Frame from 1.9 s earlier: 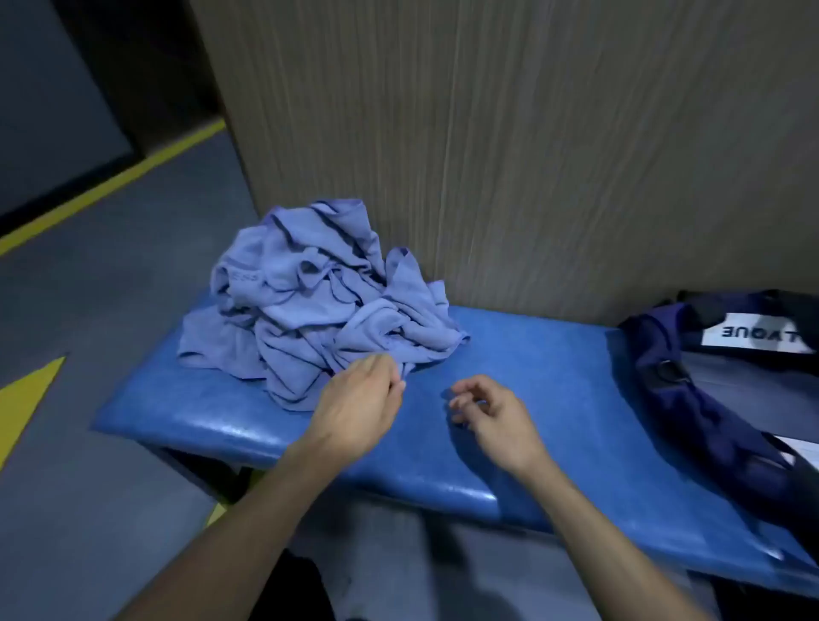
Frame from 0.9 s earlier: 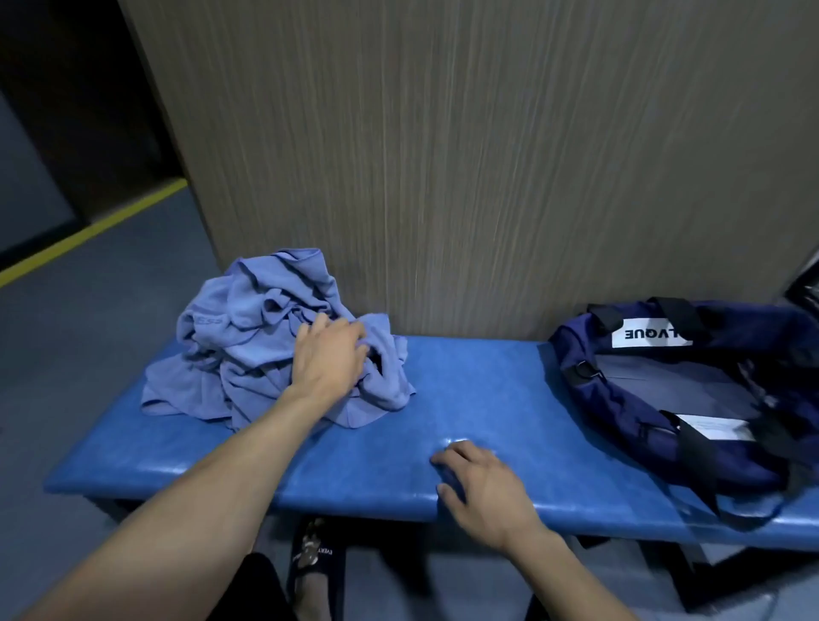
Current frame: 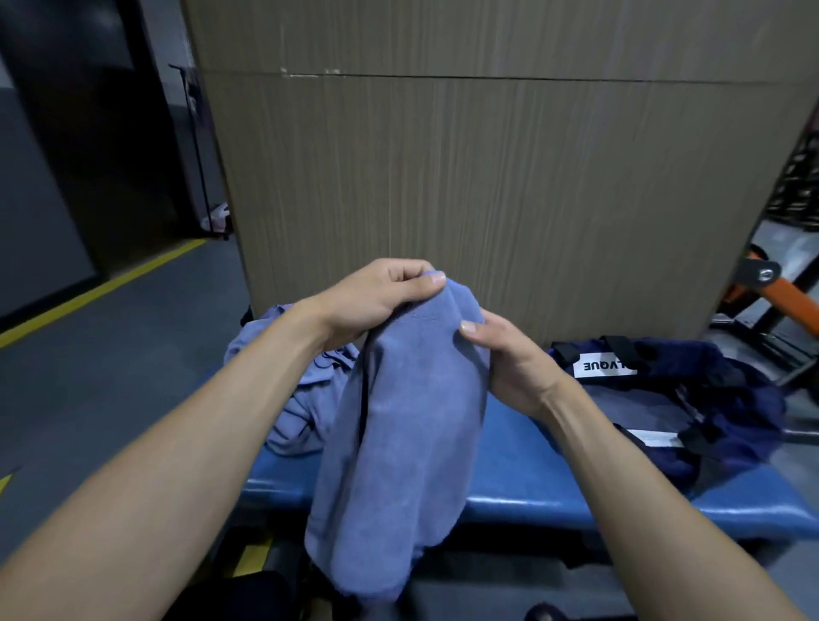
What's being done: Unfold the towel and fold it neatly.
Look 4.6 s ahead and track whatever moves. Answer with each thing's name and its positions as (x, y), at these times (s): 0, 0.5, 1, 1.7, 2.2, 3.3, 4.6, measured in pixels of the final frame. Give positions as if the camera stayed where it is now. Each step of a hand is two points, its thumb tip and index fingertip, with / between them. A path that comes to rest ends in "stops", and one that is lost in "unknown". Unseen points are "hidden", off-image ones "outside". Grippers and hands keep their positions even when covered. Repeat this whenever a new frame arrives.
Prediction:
blue microfiber towel: (403, 435) (454, 420) (442, 409) (450, 425) (447, 426) (403, 440) (449, 427)
left hand: (444, 278)/(433, 303) (402, 361)/(409, 364) (393, 356)/(395, 364) (332, 425)/(322, 423) (289, 408)/(269, 408) (410, 333)/(420, 335) (410, 371)/(407, 361)
right hand: (454, 330)/(425, 312) (475, 318)/(472, 313) (498, 364)/(514, 373) (540, 279)/(543, 293) (616, 288)/(607, 295) (439, 354)/(420, 345) (449, 307)/(462, 305)

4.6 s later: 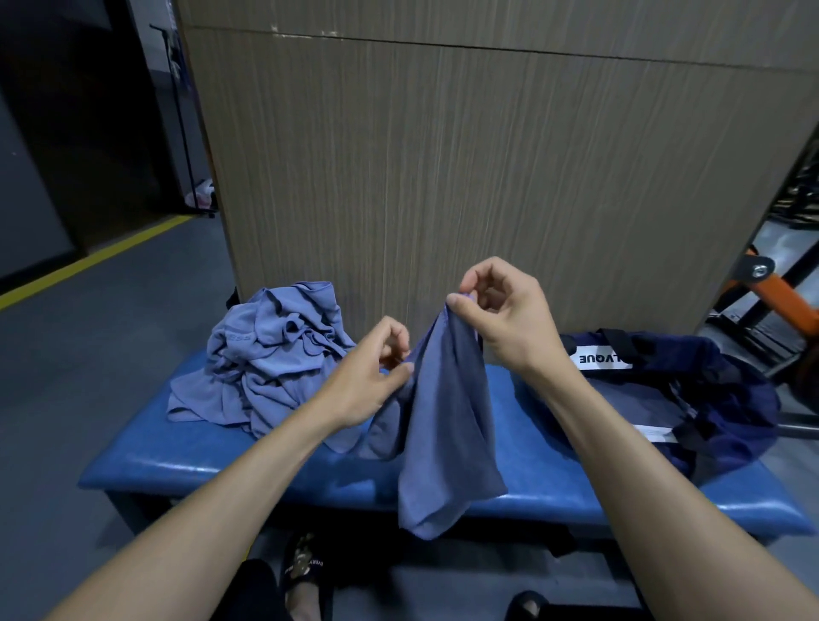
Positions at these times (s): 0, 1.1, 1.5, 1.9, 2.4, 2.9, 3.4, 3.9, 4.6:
blue microfiber towel: (445, 423) (459, 426) (452, 402) (450, 397) (442, 371) (454, 396) (459, 287) (432, 396) (434, 434)
left hand: (407, 365)/(404, 354) (400, 411)/(360, 418) (373, 368)/(357, 372) (363, 337)/(360, 341) (390, 290)/(393, 296) (391, 324)/(393, 327) (388, 260)/(387, 268) (370, 422)/(366, 428) (377, 442)/(377, 439)
right hand: (452, 299)/(466, 296) (516, 302)/(526, 304) (554, 318)/(562, 319) (567, 324)/(566, 311) (542, 314)/(540, 322) (546, 318)/(542, 328) (549, 264)/(546, 270) (515, 429)/(518, 434) (495, 415)/(504, 427)

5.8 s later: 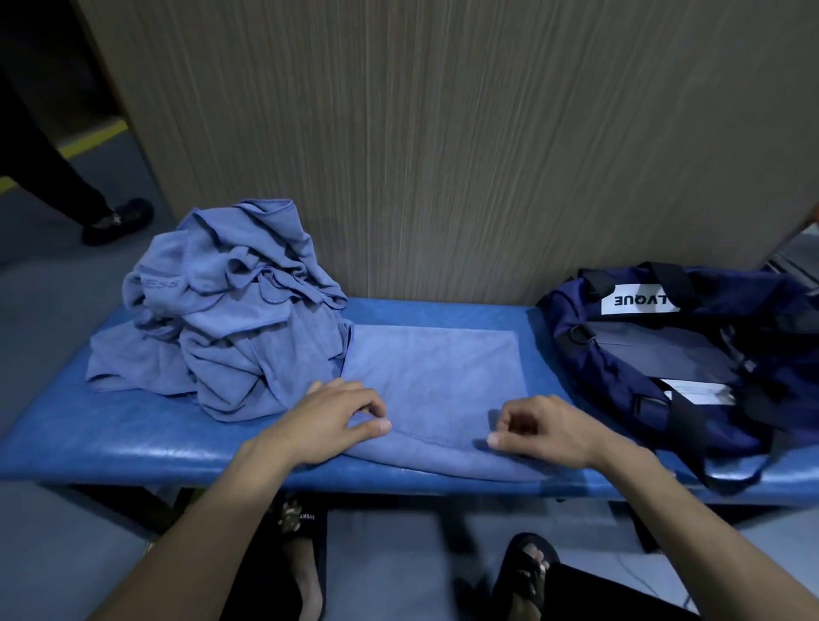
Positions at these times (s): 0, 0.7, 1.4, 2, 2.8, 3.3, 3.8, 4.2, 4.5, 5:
blue microfiber towel: (438, 399) (446, 412) (449, 420) (454, 416) (449, 389) (444, 381) (447, 416) (444, 425) stops
left hand: (388, 422)/(380, 416) (353, 469)/(358, 458) (353, 466)/(358, 462) (355, 460)/(357, 450) (360, 271)/(369, 277) (362, 291)/(372, 295) (344, 404)/(353, 400) (340, 448)/(347, 443) (338, 442)/(342, 440) (335, 456)/(338, 444)
right hand: (487, 442)/(512, 443) (556, 469)/(555, 472) (551, 493)/(562, 492) (576, 470)/(581, 475) (551, 300)/(558, 299) (534, 314)/(535, 310) (553, 429)/(553, 427) (545, 476)/(540, 462) (543, 484)/(541, 474) (544, 495)/(547, 483)

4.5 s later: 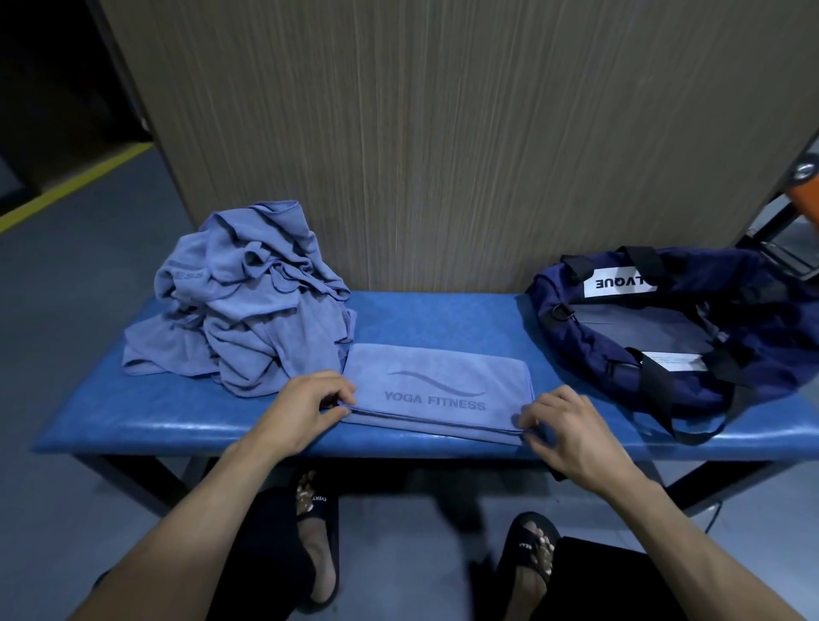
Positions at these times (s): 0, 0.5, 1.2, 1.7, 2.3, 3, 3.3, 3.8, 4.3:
blue microfiber towel: (438, 392) (438, 395) (453, 372) (442, 383) stops
left hand: (345, 411)/(347, 408) (342, 423)/(344, 413) (346, 318)/(354, 313) (352, 342)/(360, 343) (363, 349)/(352, 336) (350, 399)/(332, 426) (344, 394)/(318, 423) (396, 382)/(395, 364) (400, 382)/(395, 353)
right hand: (529, 443)/(526, 433) (530, 453)/(531, 440) (570, 347)/(567, 341) (523, 345)/(521, 345) (508, 343)/(520, 347) (526, 391)/(535, 386) (535, 400)/(538, 396) (511, 354)/(525, 363) (512, 361)/(518, 338)

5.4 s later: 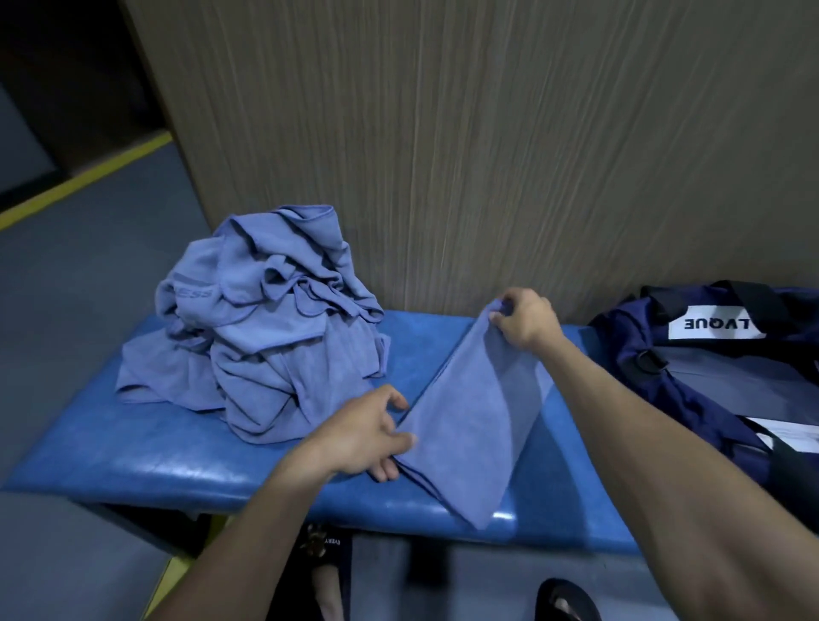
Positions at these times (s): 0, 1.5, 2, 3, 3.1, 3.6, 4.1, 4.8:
blue microfiber towel: (473, 410) (486, 443) (489, 433) (488, 424) (487, 425) (486, 424) (486, 421) (483, 433)
left hand: (412, 437)/(407, 411) (432, 532)/(443, 514) (446, 482)/(430, 499) (446, 448)/(431, 462) (448, 445)/(430, 456) (454, 479)/(458, 462) (438, 479)/(452, 450) (445, 449)/(422, 473)
right hand: (494, 316)/(499, 316) (549, 537)/(518, 495) (542, 490)/(554, 514) (549, 463)/(570, 504) (548, 463)/(569, 502) (544, 465)/(554, 467) (539, 498)/(522, 465) (540, 463)/(536, 465)

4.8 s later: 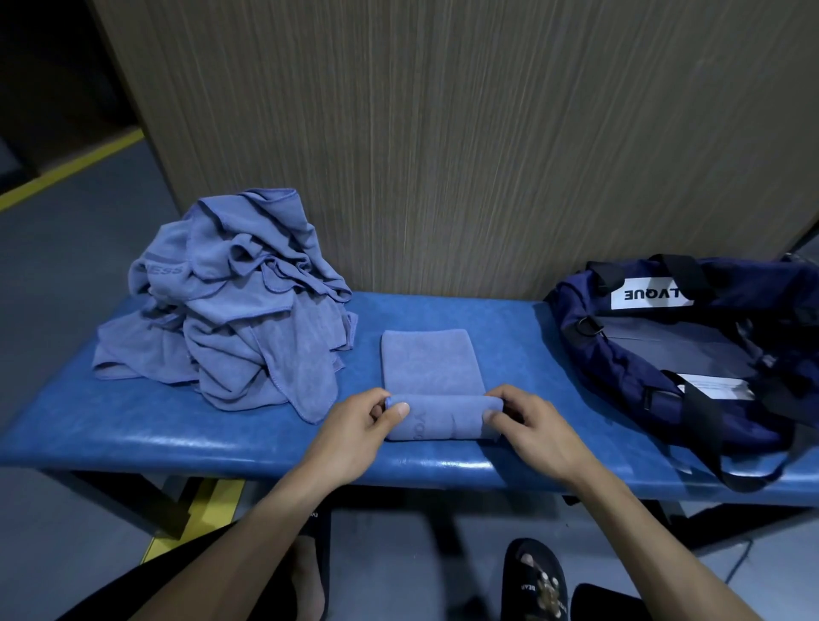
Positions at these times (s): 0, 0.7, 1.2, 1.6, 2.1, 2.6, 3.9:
left hand: (403, 405)/(382, 427) (400, 388)/(379, 415) (398, 395)/(389, 397) (398, 402)/(403, 394) (409, 429)/(412, 398) (403, 405)/(404, 396) (405, 364)/(392, 392)
right hand: (487, 414)/(484, 416) (481, 390)/(483, 401) (481, 389)/(487, 394) (478, 389)/(491, 388) (479, 387)/(483, 399) (473, 431)/(470, 412) (491, 376)/(499, 406)

